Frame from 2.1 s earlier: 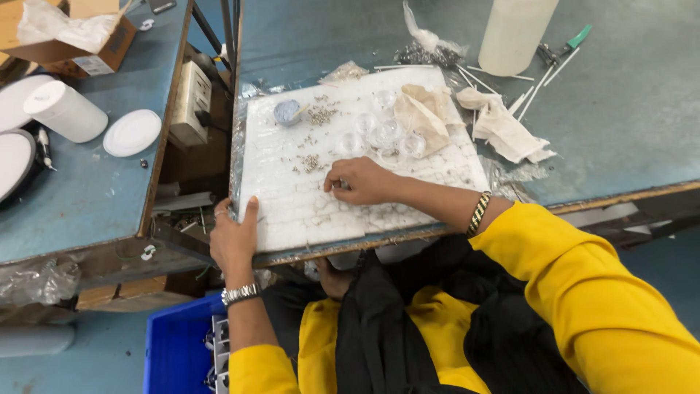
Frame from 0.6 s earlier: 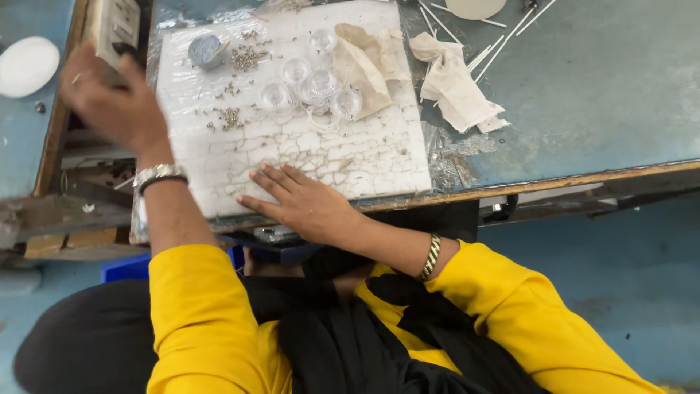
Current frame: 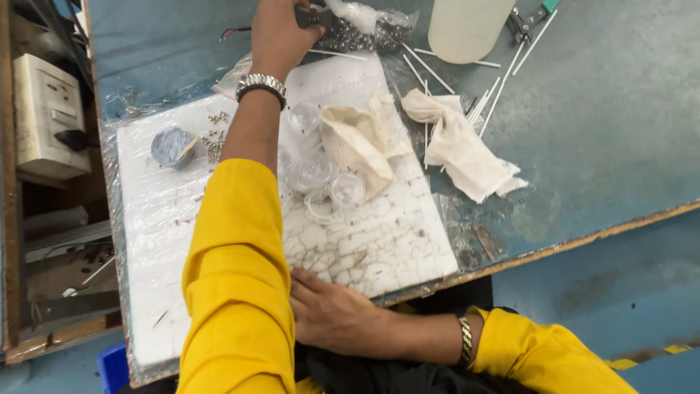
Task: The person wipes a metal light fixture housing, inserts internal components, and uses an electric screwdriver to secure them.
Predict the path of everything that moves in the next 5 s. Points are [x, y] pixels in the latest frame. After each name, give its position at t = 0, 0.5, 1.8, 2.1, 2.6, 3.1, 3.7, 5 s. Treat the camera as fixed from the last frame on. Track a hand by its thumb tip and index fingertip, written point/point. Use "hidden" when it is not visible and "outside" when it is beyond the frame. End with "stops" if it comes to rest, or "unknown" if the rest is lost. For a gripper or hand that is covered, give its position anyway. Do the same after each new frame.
dark round light fixture housing with wire: [317, 20] [328, 44] [222, 286] [222, 284] [227, 279] [235, 271] [245, 266] [253, 262]
beige folded cloth: [362, 142] [362, 142] [362, 142] [362, 142] [362, 142] [362, 142] [362, 142] [364, 107]
left hand: [320, 34]/[303, 11] [310, 73]/[295, 24] [267, 290]/[157, 278] [268, 288]/[157, 278] [270, 281]/[164, 274] [274, 273]/[180, 263] [281, 277]/[201, 251] [286, 276]/[209, 246]
right hand: [296, 328]/[272, 299] [291, 324]/[252, 306] [273, 361]/[261, 351] [274, 357]/[265, 352] [273, 359]/[264, 354] [272, 361]/[265, 357] [275, 351]/[284, 337] [344, 69]/[348, 67]

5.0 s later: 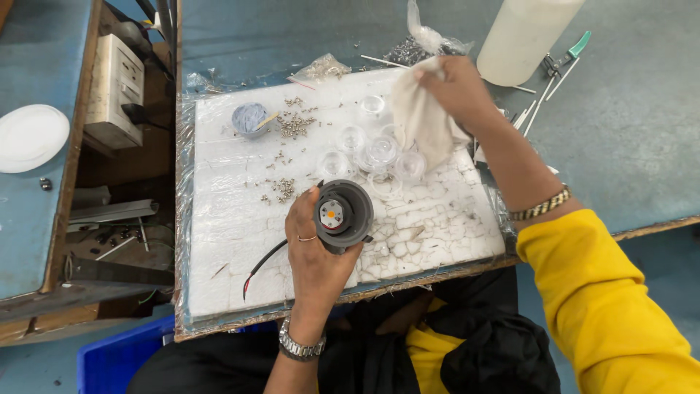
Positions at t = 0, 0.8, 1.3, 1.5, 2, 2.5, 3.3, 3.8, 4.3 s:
beige folded cloth: [423, 113] [447, 151] [478, 145] [469, 149] [422, 56] [360, 95] stops
white crumpled cloth: [492, 161] [492, 161] [492, 161] [492, 161] [492, 161] [503, 151] [431, 200] [342, 205] [412, 191]
right hand: [420, 77]/[419, 78] [471, 139]/[464, 125] [521, 122]/[491, 99] [513, 123]/[470, 99] [429, 44]/[431, 25] [480, 130]/[493, 117] [428, 173]/[413, 148] [366, 217]/[352, 207] [368, 230]/[365, 223]

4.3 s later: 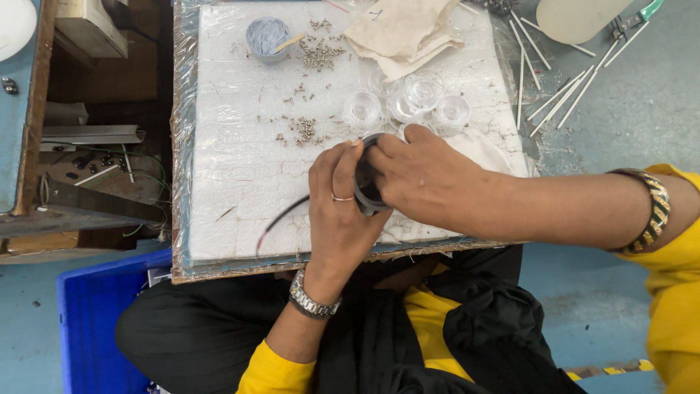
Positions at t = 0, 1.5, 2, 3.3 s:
dark round light fixture housing with wire: [372, 175] [379, 178] [382, 178] [399, 200]
white crumpled cloth: [472, 153] hidden hidden [595, 67]
left hand: [388, 195]/[358, 144] [398, 200]/[361, 152] [388, 198]/[358, 144] [411, 232]/[393, 173]
right hand: [401, 190]/[399, 181] [400, 203]/[396, 199] [415, 210]/[395, 198] [439, 103]/[426, 76]

